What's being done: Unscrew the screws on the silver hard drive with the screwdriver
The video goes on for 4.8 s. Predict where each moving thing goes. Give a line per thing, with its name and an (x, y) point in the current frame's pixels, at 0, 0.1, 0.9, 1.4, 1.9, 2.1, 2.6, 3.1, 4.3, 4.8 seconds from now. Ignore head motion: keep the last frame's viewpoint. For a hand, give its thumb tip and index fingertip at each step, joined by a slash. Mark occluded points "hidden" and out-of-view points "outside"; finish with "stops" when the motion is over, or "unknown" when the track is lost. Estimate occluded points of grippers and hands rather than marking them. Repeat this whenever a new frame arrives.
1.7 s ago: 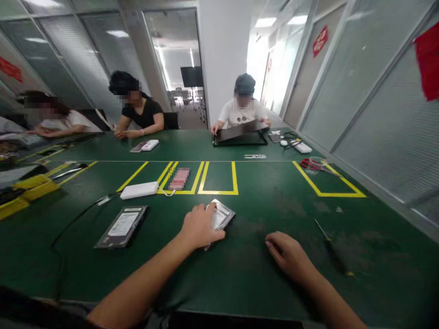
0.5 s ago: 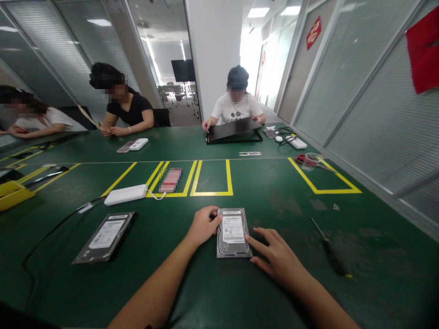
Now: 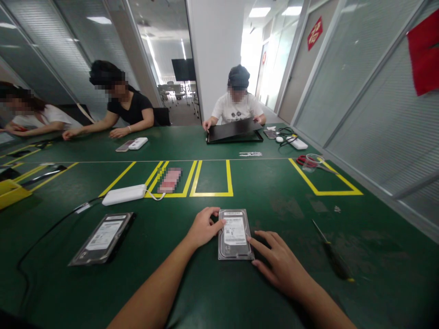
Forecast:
small screw: hidden hidden hidden hidden hidden hidden hidden (337, 207) (302, 196) (238, 213)
left hand: (223, 220)/(221, 212) (226, 222)/(221, 212) (238, 271)/(246, 236) (239, 272)/(247, 236) unknown
right hand: (259, 259)/(248, 239) (261, 259)/(251, 239) (347, 214)/(348, 218) (338, 210)/(339, 213) (340, 210)/(340, 214) (340, 210)/(340, 214) (339, 209)/(339, 214) (340, 206)/(342, 209) (300, 196)/(299, 199) (239, 214)/(242, 219)

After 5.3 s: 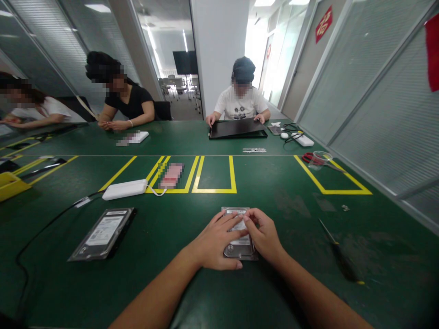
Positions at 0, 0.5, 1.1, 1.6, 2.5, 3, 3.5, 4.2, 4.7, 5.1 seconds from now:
small screw: (244, 216) (243, 217) (238, 221) (236, 223) (237, 226) hidden hidden hidden (222, 210) (221, 210)
left hand: (241, 272)/(251, 231) (241, 273)/(250, 230) (235, 229)/(237, 222) (233, 227)/(237, 226) (233, 230)/(238, 229) (229, 224)/(231, 225) (218, 208)/(219, 210) stops
right hand: (245, 217)/(245, 222) (245, 218)/(245, 223) (241, 223)/(240, 228) (239, 224)/(239, 231) (239, 226)/(240, 234) (238, 229)/(238, 235) (233, 242)/(227, 235) (233, 242)/(226, 234) (232, 244)/(226, 234) (227, 266)/(222, 232)

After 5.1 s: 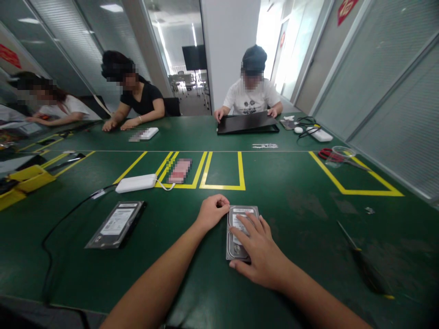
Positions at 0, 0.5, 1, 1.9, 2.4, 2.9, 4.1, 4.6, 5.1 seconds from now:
left hand: (227, 207)/(228, 206) (227, 206)/(228, 206) (224, 204)/(227, 204) (225, 204)/(227, 206) (226, 205)/(227, 206) (226, 206)/(227, 207) (233, 225)/(234, 222) (247, 276)/(258, 238) (245, 272)/(258, 238)
right hand: (234, 265)/(230, 229) (233, 263)/(229, 229) (232, 263)/(229, 230) (233, 263)/(228, 230) (233, 263)/(228, 230) (233, 263)/(228, 230) (268, 244)/(268, 249) unknown

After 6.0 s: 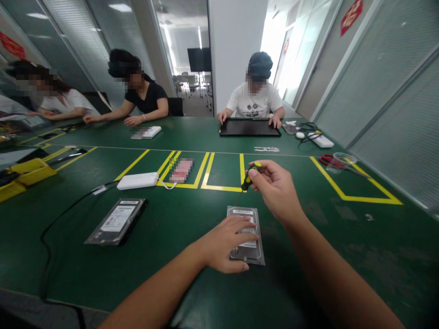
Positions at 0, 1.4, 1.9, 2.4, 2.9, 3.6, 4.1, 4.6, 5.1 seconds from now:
black and yellow screwdriver: (249, 180) (237, 186) (236, 186) (234, 187) (231, 186) (230, 187) (232, 188) stops
right hand: (249, 171)/(250, 168) (236, 181)/(239, 180) (235, 182)/(237, 179) (233, 182)/(235, 178) (231, 178)/(230, 176) stops

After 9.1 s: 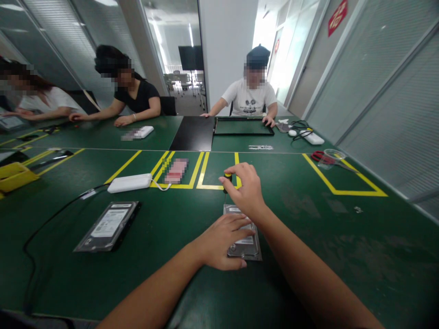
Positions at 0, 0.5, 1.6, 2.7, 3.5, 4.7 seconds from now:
left hand: (246, 271)/(256, 235) (246, 271)/(256, 234) (246, 270)/(256, 234) (246, 271)/(257, 234) (246, 270)/(257, 235) (226, 211)/(221, 209)

